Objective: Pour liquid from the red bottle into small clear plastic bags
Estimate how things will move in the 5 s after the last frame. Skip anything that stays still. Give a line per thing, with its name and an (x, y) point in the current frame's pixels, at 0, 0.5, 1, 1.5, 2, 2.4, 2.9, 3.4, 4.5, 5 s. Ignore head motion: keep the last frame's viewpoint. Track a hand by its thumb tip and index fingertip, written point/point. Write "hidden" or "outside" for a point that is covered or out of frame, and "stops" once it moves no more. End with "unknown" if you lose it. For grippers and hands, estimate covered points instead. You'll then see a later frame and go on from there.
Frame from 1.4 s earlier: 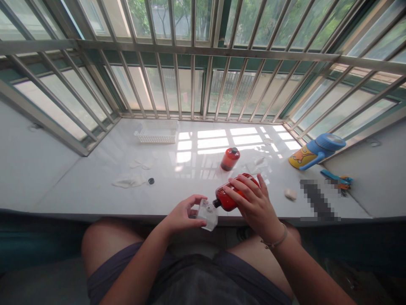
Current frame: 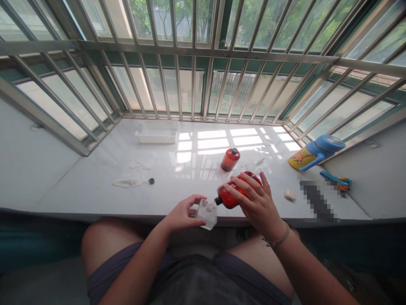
right hand: (239, 195)/(225, 187) (239, 194)/(226, 188) (240, 194)/(226, 187) (241, 194)/(226, 187) (242, 193)/(226, 188) (241, 193)/(225, 188) (240, 193)/(225, 188) (238, 194)/(224, 188) (234, 194)/(220, 191) (232, 195)/(218, 192)

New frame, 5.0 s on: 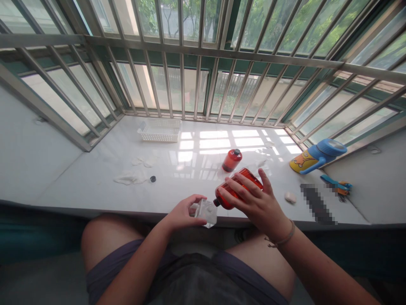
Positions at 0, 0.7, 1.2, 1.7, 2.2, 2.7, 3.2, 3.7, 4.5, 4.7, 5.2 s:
red bottle: (237, 189) (234, 191) (234, 192) (243, 192) (243, 192) (242, 192) (242, 192) (227, 194) stops
small clear plastic spout bag: (207, 213) (207, 213) (200, 206) (167, 182) (137, 156) (183, 188) stops
black bottle cap: (153, 179) (153, 179) (153, 179) (153, 179) (153, 179) (153, 179) (153, 179) (153, 179) (172, 181) (198, 184) (229, 187)
left hand: (206, 224)/(207, 200) (206, 224)/(207, 200) (198, 217)/(198, 193) (158, 195)/(163, 167) (106, 165)/(130, 131) (183, 198)/(177, 178) (190, 195)/(185, 180) (176, 185)/(170, 172) (176, 185)/(172, 182) (199, 189)/(197, 185) (229, 191)/(232, 189)
right hand: (235, 195)/(221, 191) (235, 196)/(220, 190) (230, 199)/(235, 182) (234, 196)/(247, 184) (233, 197)/(246, 185) (234, 196)/(247, 185) (232, 197)/(246, 185) (218, 201)/(230, 186) stops

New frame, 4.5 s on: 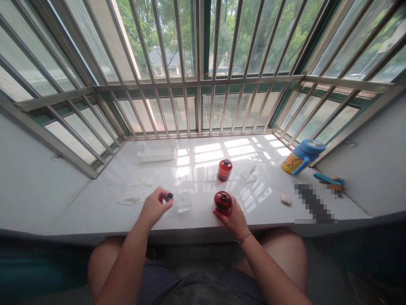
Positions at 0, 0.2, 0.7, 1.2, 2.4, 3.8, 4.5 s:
black bottle cap: (169, 197) (193, 196) (221, 196) (226, 197) stops
left hand: (173, 200)/(169, 198) (193, 201)/(191, 198) (221, 200)/(223, 198) (226, 199)/(228, 198) (213, 195)/(212, 185) (232, 207)/(223, 183) (232, 222)/(221, 185)
right hand: (215, 211)/(225, 194) (215, 210)/(225, 194) (215, 210)/(225, 193) (216, 210)/(226, 193) (216, 210)/(225, 193) (232, 208)/(237, 190) (220, 204)/(229, 188)

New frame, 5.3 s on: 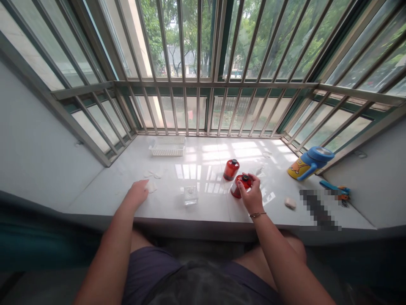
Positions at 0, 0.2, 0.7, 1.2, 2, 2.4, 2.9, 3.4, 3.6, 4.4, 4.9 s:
small clear plastic spout bag: (190, 196) (190, 196) (190, 196) (190, 194) (190, 194) (191, 193) (206, 200) stops
small white spout cap: hidden hidden (180, 181) (190, 189) (190, 190) (191, 189) (207, 196) stops
left hand: (147, 189)/(150, 182) (147, 190)/(149, 187) (181, 182)/(179, 177) (194, 195)/(191, 186) (196, 198)/(190, 188) (197, 199)/(191, 188) (212, 206)/(206, 195) (212, 206)/(204, 195) stops
right hand: (239, 183)/(248, 175) (239, 182)/(248, 175) (239, 182)/(248, 175) (240, 182)/(248, 175) (240, 182)/(247, 175) (239, 183)/(247, 175) (239, 182)/(247, 175) (237, 186)/(247, 176) (221, 200)/(222, 185) (211, 200)/(215, 187) (217, 206)/(220, 190)

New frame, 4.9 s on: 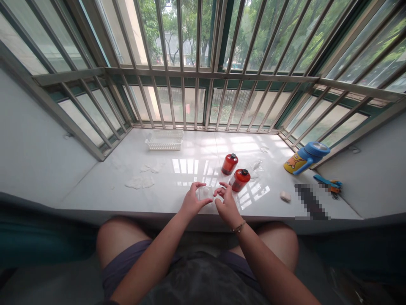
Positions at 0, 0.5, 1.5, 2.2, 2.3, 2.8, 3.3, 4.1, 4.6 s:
small clear plastic spout bag: (206, 193) (205, 193) (218, 202) (260, 195) stops
small white spout cap: (206, 191) (206, 190) (218, 197) (263, 188) stops
crumpled white tissue: (140, 182) (140, 182) (140, 182) (140, 182) (140, 182) (143, 183) (148, 183) (164, 185) (222, 200)
left hand: (211, 200)/(203, 186) (211, 199)/(203, 186) (220, 211)/(213, 191) (160, 187)/(159, 184) (151, 185)/(150, 182) (137, 185)/(137, 186) (149, 186)/(148, 185) (164, 189)/(164, 189) (224, 211)/(228, 208)
right hand: (215, 200)/(219, 184) (213, 197)/(217, 182) (219, 199)/(226, 197) (263, 187)/(277, 189) stops

